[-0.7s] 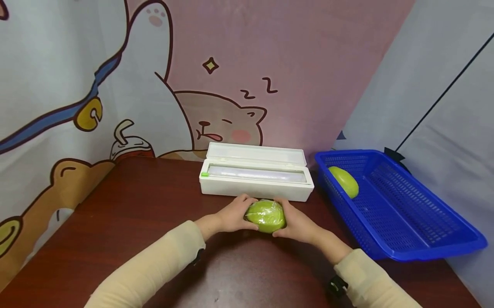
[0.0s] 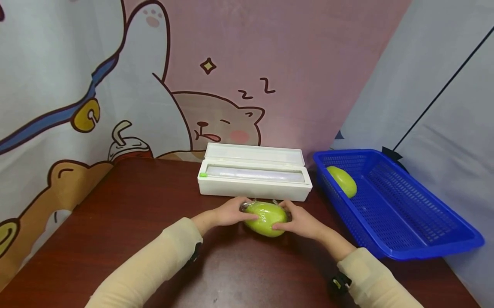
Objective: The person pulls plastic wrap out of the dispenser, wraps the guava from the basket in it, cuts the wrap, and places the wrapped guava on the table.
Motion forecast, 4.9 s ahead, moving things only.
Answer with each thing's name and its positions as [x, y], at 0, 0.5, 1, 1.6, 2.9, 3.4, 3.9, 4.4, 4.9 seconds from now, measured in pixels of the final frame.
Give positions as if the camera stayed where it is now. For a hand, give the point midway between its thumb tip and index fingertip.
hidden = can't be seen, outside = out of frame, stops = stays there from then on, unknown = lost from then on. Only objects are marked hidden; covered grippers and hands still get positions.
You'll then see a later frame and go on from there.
green guava in plastic wrap: [266, 219] [265, 216] [269, 219] [266, 209] [200, 180] [177, 175] [171, 172] [176, 174] [177, 173]
left hand: [261, 210] [257, 206] [267, 203] [263, 197] [200, 172] [176, 166] [171, 168] [176, 172] [172, 171]
right hand: [280, 219] [282, 215] [278, 208] [278, 203] [218, 172] [198, 167] [185, 172] [182, 172] [188, 170]

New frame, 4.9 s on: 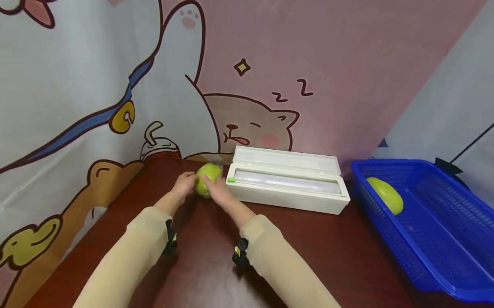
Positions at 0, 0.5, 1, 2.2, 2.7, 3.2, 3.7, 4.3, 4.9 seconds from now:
green guava in plastic wrap: [208, 180] [211, 184] [220, 187] stops
left hand: [200, 174] [206, 165] [233, 167] [242, 179] [242, 182] [244, 176] [251, 172] stops
right hand: [216, 174] [228, 179] [300, 179] [346, 192] [343, 193] [344, 190] [344, 190] [344, 190] [342, 184]

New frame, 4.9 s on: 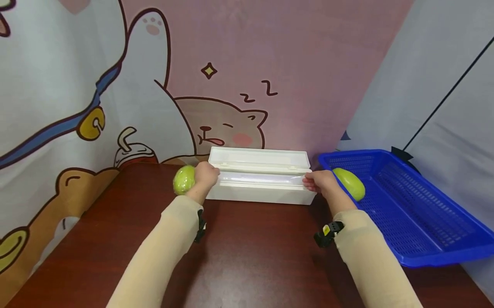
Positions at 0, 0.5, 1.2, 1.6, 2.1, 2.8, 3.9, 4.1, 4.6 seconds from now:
clear plastic wrap sheet: [262, 178] [262, 175] [261, 170] [261, 168] [262, 163] [263, 158] [266, 154] [265, 153] [266, 150]
left hand: [221, 171] [222, 166] [218, 157] [216, 154] [214, 150] [212, 141] [211, 133] [209, 131] [207, 127]
right hand: [310, 177] [310, 168] [318, 159] [321, 155] [327, 149] [334, 141] [349, 133] [351, 131] [357, 128]

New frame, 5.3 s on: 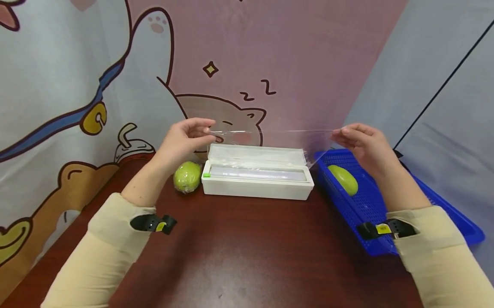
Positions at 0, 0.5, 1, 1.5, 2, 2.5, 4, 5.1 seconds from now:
clear plastic wrap sheet: [266, 148] [267, 155] [265, 162] [264, 184] [262, 207] [260, 219] [259, 222] [259, 226]
left hand: [220, 130] [222, 142] [220, 157] [219, 186] [219, 223] [218, 240] [223, 242] [222, 238]
right hand: [348, 132] [340, 142] [342, 157] [340, 183] [331, 225] [318, 248] [314, 262] [314, 263]

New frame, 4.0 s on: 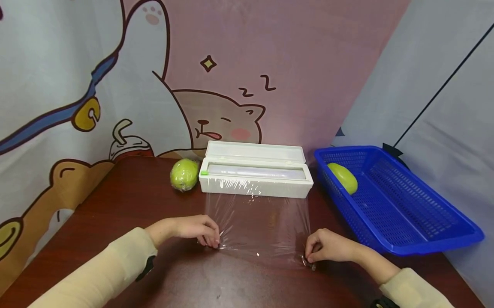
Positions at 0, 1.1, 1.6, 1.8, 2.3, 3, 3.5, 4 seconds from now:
left hand: [222, 242] [221, 238] [223, 225] [222, 220] [219, 228] [220, 228] [221, 230] [220, 233]
right hand: [314, 262] [314, 263] [313, 257] [312, 251] [314, 217] [357, 156] [368, 157] [368, 168]

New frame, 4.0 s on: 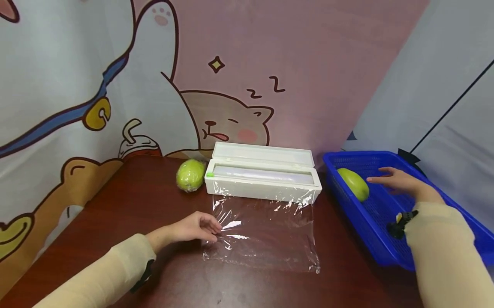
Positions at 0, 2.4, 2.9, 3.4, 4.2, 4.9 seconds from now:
oval green guava: [354, 184] hidden [372, 169] [361, 159] [299, 185] [268, 218]
left hand: [224, 236] [227, 243] [227, 245] [227, 246] [227, 249] [227, 251]

